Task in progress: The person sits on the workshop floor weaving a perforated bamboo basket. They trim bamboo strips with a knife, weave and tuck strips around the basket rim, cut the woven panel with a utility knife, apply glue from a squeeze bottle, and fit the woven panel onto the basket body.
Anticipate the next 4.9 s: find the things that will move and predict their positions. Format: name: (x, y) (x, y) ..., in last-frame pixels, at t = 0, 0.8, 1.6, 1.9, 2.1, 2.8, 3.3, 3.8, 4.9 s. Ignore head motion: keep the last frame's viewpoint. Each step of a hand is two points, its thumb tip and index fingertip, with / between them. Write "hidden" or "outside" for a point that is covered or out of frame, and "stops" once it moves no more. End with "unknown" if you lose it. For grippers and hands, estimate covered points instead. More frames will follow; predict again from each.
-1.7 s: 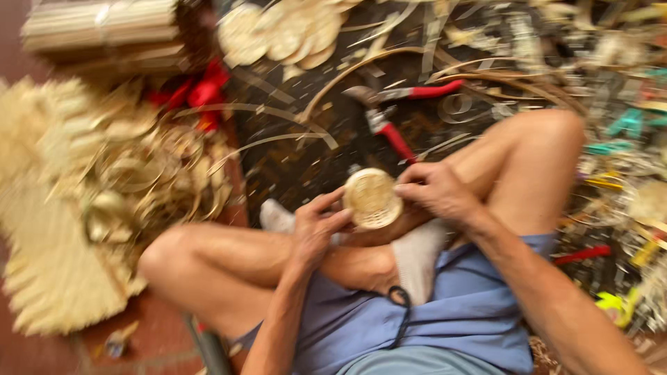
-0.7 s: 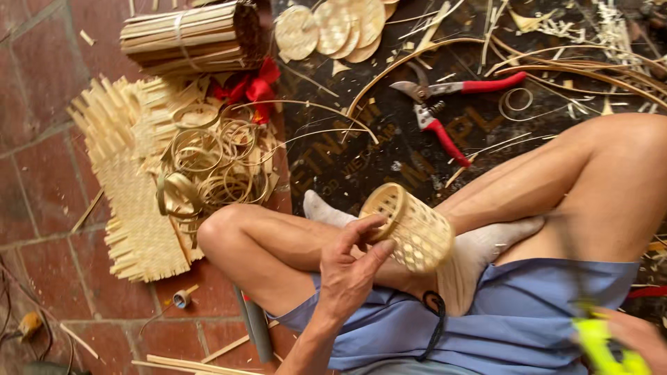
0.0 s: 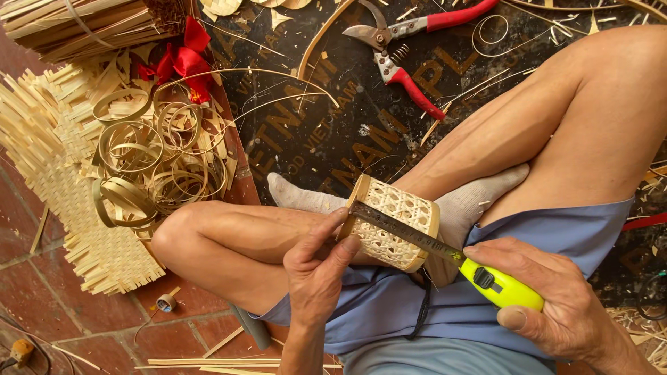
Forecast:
small perforated bamboo basket: (391, 222) (383, 208) (442, 221) (464, 216) (447, 224) (411, 211) (377, 187) (372, 146) (371, 206)
neon yellow tape measure: (500, 286) (642, 226) (619, 277) stops
glue squeeze bottle with red cap: hidden hidden hidden hidden hidden outside outside outside (591, 210)
left hand: (353, 243)/(343, 212) (360, 241)/(349, 219) (443, 280)/(437, 262) (403, 281)/(374, 183) (422, 287)/(420, 179) (430, 250)/(393, 167) (375, 195)/(377, 142) (353, 178)/(367, 127) (389, 273)/(346, 167)
right hand: (501, 320)/(480, 253) (581, 258)/(619, 227) (472, 272)/(519, 177) (484, 266)/(472, 186) (481, 273)/(466, 195) outside outside outside (576, 248)/(542, 199)

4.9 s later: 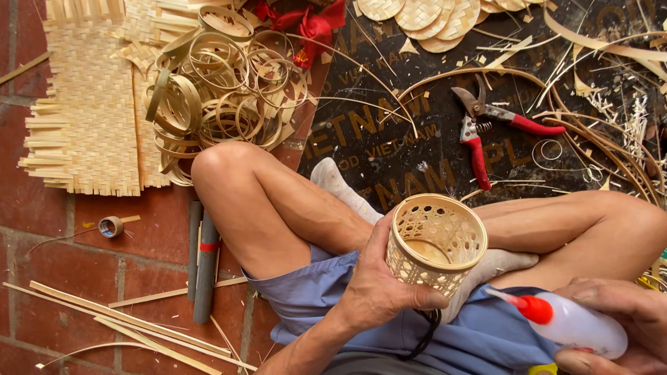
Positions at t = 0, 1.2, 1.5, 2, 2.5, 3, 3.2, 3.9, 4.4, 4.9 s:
small perforated bamboo basket: (435, 247) (443, 256) (445, 259) (452, 262) (454, 269) (468, 310) (470, 313) (461, 308) stops
glue squeeze bottle with red cap: (571, 323) (570, 346) (569, 353) (557, 363) (551, 362) (548, 318) (546, 316) (586, 329) (582, 332) (578, 330)
left hand: (445, 306)/(413, 206) (453, 329)/(407, 218) (454, 332)/(409, 216) (468, 323)/(417, 220) (464, 328)/(422, 226) outside/(447, 257) outside/(448, 259) (446, 370)/(439, 254) (451, 369)/(439, 250) (452, 361)/(438, 246)
right hand: (558, 345)/(553, 300) (552, 362)/(562, 308) (557, 374)/(563, 325) outside/(560, 323) outside/(550, 315) (531, 335)/(568, 277) (527, 332)/(563, 273) (561, 340)/(588, 296) (557, 340)/(586, 304) (559, 342)/(601, 304)

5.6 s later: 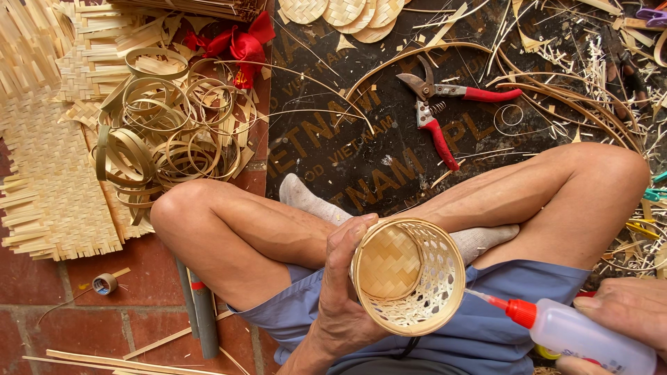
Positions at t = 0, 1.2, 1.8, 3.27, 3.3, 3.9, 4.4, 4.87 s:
small perforated bamboo basket: (406, 275) (406, 278) (422, 294) (433, 274) (434, 273) (435, 244) (424, 254) (429, 243)
glue squeeze bottle with red cap: (586, 336) (583, 338) (592, 334) (464, 301) (465, 301) (463, 253) (421, 252) (415, 231)
left hand: (432, 312)/(358, 227) (427, 309)/(358, 229) (423, 302)/(398, 276) (427, 289)/(420, 250) (427, 288)/(421, 249) (432, 274)/(409, 207) (429, 282)/(406, 209) (430, 277)/(413, 198)
right hand: (558, 350)/(566, 301) (558, 351)/(559, 308) (565, 354)/(564, 307) (493, 299)/(469, 257) (494, 298)/(469, 256) (495, 297)/(483, 244) (478, 303)/(453, 249) (455, 260)/(429, 224)

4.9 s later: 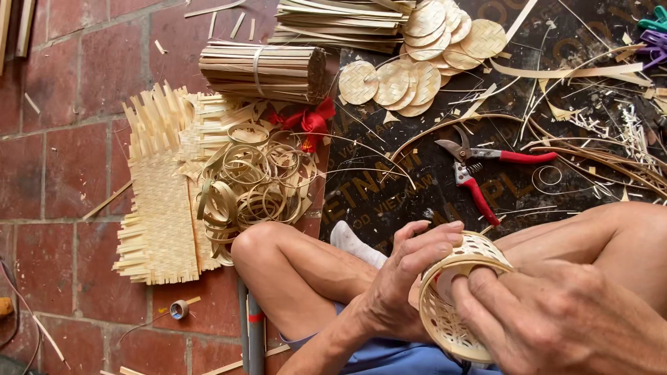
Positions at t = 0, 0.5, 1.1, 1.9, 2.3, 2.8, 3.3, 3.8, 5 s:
small perforated bamboo basket: (467, 292) (413, 200) (452, 220) (408, 220) (407, 224) (420, 233) (429, 236) (451, 247) outside
glue squeeze bottle with red cap: (454, 281) (599, 251) (519, 276) (520, 282) (521, 287) (532, 246) (527, 252) (516, 260) hidden
left hand: (471, 328)/(448, 249) (385, 220)/(424, 185) (398, 222)/(471, 206) (373, 250)/(417, 200) (374, 253)/(415, 207) (379, 247)/(429, 217) (385, 246)/(445, 226) (400, 254)/(477, 241) outside
right hand: (495, 312)/(467, 275) (568, 274)/(586, 223) (529, 298)/(540, 254) (530, 301)/(537, 260) (529, 304)/(537, 264) (522, 254)/(547, 223) (518, 263)/(552, 234) (513, 273)/(546, 242) (353, 185)/(350, 183)

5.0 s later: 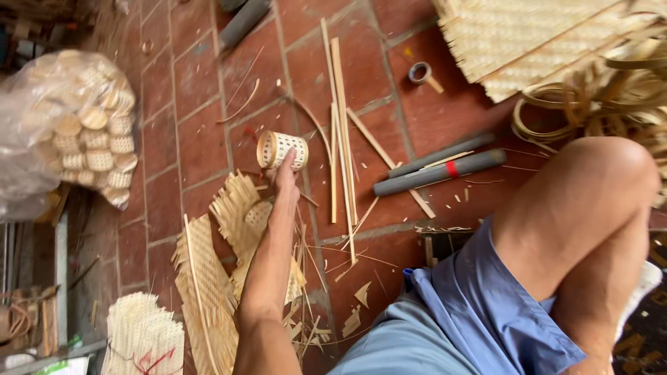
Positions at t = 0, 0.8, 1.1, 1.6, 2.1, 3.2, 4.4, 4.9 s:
small perforated bamboo basket: (282, 151) (283, 168) hidden hidden hidden hidden hidden hidden
left hand: (294, 146)/(279, 141) (407, 221)/(406, 221) (496, 255)/(500, 247) outside unknown

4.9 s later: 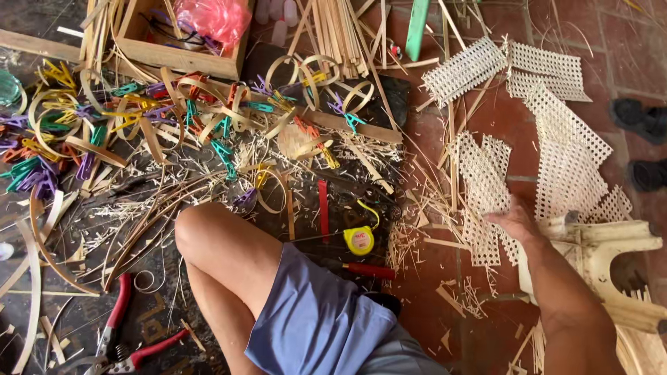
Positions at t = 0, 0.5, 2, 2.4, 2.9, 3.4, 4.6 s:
neon yellow tape measure: (360, 241) (360, 241) (309, 229) (300, 285) (311, 282) (301, 286) (303, 303)
perforated woven bamboo panel: (488, 193) (495, 160) (125, 356) (155, 344) (190, 333) (201, 337) (209, 345)
right hand: (478, 211)/(516, 188) (489, 183)/(483, 180) (314, 253)/(283, 241) (286, 296)/(274, 288) (289, 286)/(290, 288) (271, 292)/(280, 295) (280, 320)/(281, 315)

